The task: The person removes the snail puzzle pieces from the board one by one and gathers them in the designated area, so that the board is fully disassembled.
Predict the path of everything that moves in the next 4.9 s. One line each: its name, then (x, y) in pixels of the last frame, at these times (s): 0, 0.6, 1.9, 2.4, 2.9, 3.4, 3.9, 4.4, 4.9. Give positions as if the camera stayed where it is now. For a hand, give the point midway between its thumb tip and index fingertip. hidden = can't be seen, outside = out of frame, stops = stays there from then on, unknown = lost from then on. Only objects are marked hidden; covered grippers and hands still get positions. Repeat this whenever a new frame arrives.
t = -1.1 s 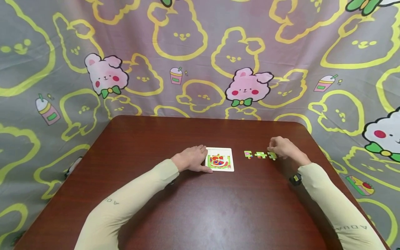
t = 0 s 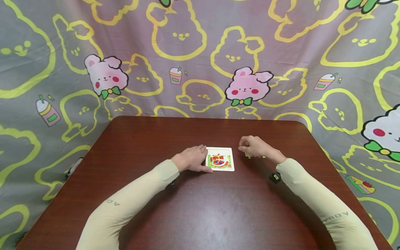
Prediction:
right hand: (240, 149) (227, 153) (214, 159) stops

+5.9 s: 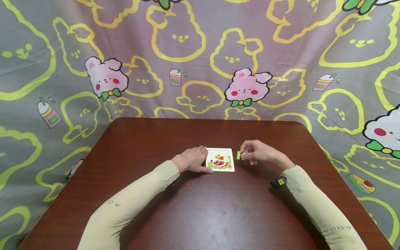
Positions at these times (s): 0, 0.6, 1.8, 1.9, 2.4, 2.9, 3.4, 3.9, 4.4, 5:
green puzzle piece with red-orange patch: (239, 156) (252, 161) (251, 165) stops
right hand: (242, 156) (255, 163) (251, 159) (249, 158) (239, 155) (227, 155) (222, 158) stops

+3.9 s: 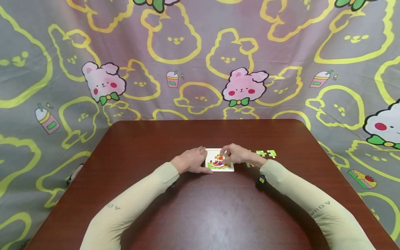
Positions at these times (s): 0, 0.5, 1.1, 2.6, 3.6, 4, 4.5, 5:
red, orange and purple puzzle piece: (219, 159) (219, 159) (219, 158) (233, 149) (257, 160) (264, 163) stops
right hand: (221, 160) (221, 161) (221, 160) (237, 150) (260, 159) (266, 162) (266, 162) (265, 158)

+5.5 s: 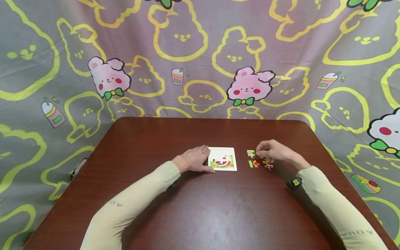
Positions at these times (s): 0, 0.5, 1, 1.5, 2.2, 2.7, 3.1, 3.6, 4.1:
right hand: (257, 155) (245, 155) (236, 157) (232, 160) (232, 160) (231, 159) (228, 161) (231, 162) (234, 158)

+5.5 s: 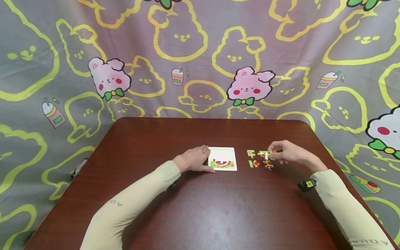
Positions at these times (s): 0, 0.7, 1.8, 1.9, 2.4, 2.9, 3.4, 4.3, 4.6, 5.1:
pale green and white puzzle piece: (269, 155) (279, 162) (282, 165) stops
right hand: (269, 157) (281, 164) (281, 162) (278, 161) (259, 157) (241, 157) (231, 158) (224, 165) (221, 165) (216, 164)

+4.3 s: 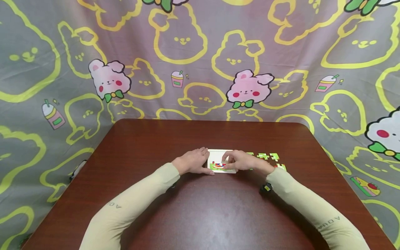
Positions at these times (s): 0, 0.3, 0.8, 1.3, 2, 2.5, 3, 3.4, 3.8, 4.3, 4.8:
green corner puzzle piece with red tip: (214, 167) (214, 167) (213, 167) (213, 167) (214, 166) (214, 165) (215, 165) (217, 165) (221, 166) (231, 167) (242, 168)
right hand: (223, 166) (221, 167) (216, 166) (217, 168) (216, 167) (216, 166) (218, 165) (220, 165) (225, 165) (234, 166) (244, 167)

